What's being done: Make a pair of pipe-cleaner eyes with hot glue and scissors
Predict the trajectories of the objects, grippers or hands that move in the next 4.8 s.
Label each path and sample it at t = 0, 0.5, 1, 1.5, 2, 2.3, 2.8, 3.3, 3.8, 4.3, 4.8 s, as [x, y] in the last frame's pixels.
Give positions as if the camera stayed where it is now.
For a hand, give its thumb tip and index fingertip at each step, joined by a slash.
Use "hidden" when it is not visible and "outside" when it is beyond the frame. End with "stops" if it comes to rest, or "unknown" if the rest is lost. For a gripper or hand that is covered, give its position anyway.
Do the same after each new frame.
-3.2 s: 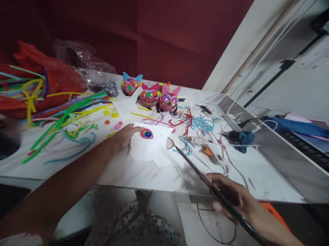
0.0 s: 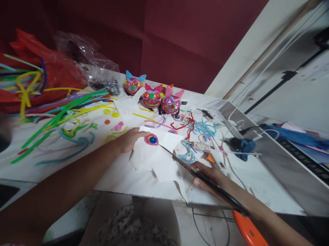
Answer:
large black-handled scissors: [198, 175] [201, 179] [197, 178] [193, 179] [186, 176] [184, 174] [181, 171] stops
white paper sheet with a pink and blue pipe-cleaner eye: [157, 156] [156, 155] [156, 154] [154, 146] [153, 145] [152, 144] stops
left hand: [154, 134]/[148, 134] [153, 133]/[146, 134] [155, 133]/[152, 134] [154, 132]/[149, 131] [154, 131]/[151, 131] [152, 130]/[150, 129] [152, 131]/[148, 129] [150, 129]/[148, 127] [151, 131]/[145, 128] unknown
right hand: [192, 179]/[191, 176] [198, 184]/[193, 183] [199, 181]/[190, 179] [192, 179]/[196, 191] [184, 179]/[184, 184] [176, 176]/[178, 175] [171, 171]/[176, 172] [173, 168]/[176, 174] [173, 168]/[177, 174] [176, 170]/[178, 175] [177, 169]/[179, 173]

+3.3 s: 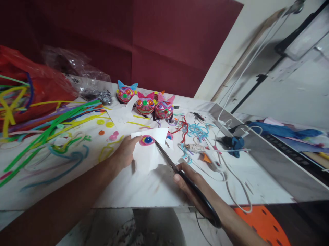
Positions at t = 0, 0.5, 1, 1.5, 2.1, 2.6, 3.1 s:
white paper sheet with a pink and blue pipe-cleaner eye: [149, 150] [149, 150] [150, 150] [151, 150] [153, 149] [155, 151] [156, 153]
right hand: [173, 174]/[177, 179] [174, 174]/[177, 179] [176, 176]/[179, 180] [177, 174]/[179, 178] [180, 174]/[180, 177] [181, 175]/[182, 178] [182, 176]/[183, 179]

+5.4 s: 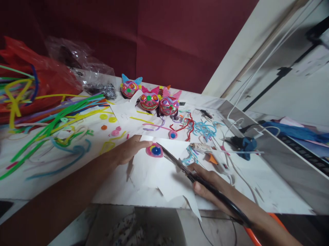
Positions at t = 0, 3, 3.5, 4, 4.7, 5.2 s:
large black-handled scissors: [195, 178] [200, 179] [199, 179] [202, 175] [202, 177] [203, 177]
white paper sheet with a pink and blue pipe-cleaner eye: [159, 167] [163, 180] [162, 182] [162, 177] [157, 178] [157, 178]
left hand: [156, 143]/[149, 143] [155, 148]/[151, 149] [156, 149]/[148, 154] [156, 145]/[150, 148] [155, 147]/[146, 149] [154, 147]/[145, 148]
right hand: [191, 185]/[188, 182] [198, 188]/[194, 184] [194, 185]/[191, 182] [200, 180]/[194, 176] [200, 181]/[195, 179] [201, 184]/[195, 180]

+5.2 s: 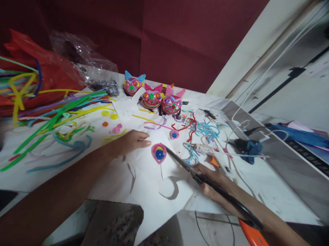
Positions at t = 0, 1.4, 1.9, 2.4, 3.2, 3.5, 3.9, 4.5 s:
large black-handled scissors: [204, 180] [198, 164] [203, 166] [216, 177] [185, 159] [187, 141] [192, 119] [176, 112]
white paper sheet with a pink and blue pipe-cleaner eye: [156, 178] [151, 174] [152, 164] [151, 149] [154, 136] [157, 134] [163, 133] [165, 140]
left hand: [154, 146]/[146, 147] [151, 142]/[148, 144] [148, 137]/[146, 138] [145, 130]/[143, 129] [148, 128]/[147, 121] [152, 133]/[151, 119] [144, 123]/[144, 117] [154, 143]/[149, 147]
right hand: [201, 186]/[195, 182] [193, 171]/[191, 170] [204, 172]/[195, 170] [224, 185]/[205, 175] [173, 151]/[178, 151] [171, 136]/[183, 137] [179, 131]/[187, 120] [165, 124]/[170, 113]

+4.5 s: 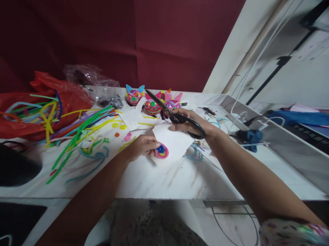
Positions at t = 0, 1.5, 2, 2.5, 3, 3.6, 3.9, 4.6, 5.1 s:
large black-handled scissors: [177, 117] [199, 176] [198, 178] [196, 173] [196, 169] [196, 168] [197, 167] [202, 169] [207, 171]
white paper sheet with a pink and blue pipe-cleaner eye: [171, 141] [175, 122] [172, 115] [174, 114] [175, 116] [173, 116] [173, 116] [176, 116] [178, 115]
left hand: [163, 145]/[159, 149] [178, 131]/[169, 131] [183, 126]/[170, 123] [186, 126]/[174, 126] [188, 128]/[174, 130] [186, 127]/[173, 131] [186, 128]/[174, 130] [188, 129]/[176, 127] [190, 129]/[178, 125]
right hand: [169, 128]/[172, 118] [193, 177]/[188, 172] [201, 182]/[186, 176] [194, 175]/[184, 169] [192, 167]/[183, 162] [191, 165]/[182, 162] [192, 166]/[184, 164] [196, 169]/[190, 167] [201, 170]/[194, 168]

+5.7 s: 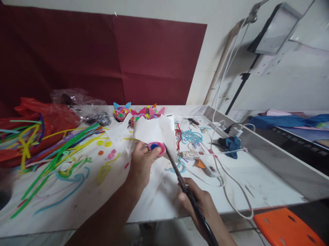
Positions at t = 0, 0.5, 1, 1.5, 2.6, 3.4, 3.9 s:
large black-handled scissors: [185, 189] [185, 191] [186, 192] [189, 190] [193, 195] [195, 197] [196, 197]
white paper sheet with a pink and blue pipe-cleaner eye: [155, 133] [155, 133] [156, 132] [161, 137] [165, 142] [168, 145] [168, 146]
left hand: [163, 147]/[154, 141] [161, 150]/[152, 143] [161, 150]/[152, 142] [164, 154]/[155, 143] [162, 160]/[155, 148] [163, 166]/[157, 151] [162, 167]/[157, 150]
right hand: [177, 190]/[175, 188] [177, 196]/[176, 192] [182, 201]/[175, 192] [187, 197]/[178, 190] [191, 204]/[182, 195] [191, 204]/[185, 200] [190, 206]/[184, 200]

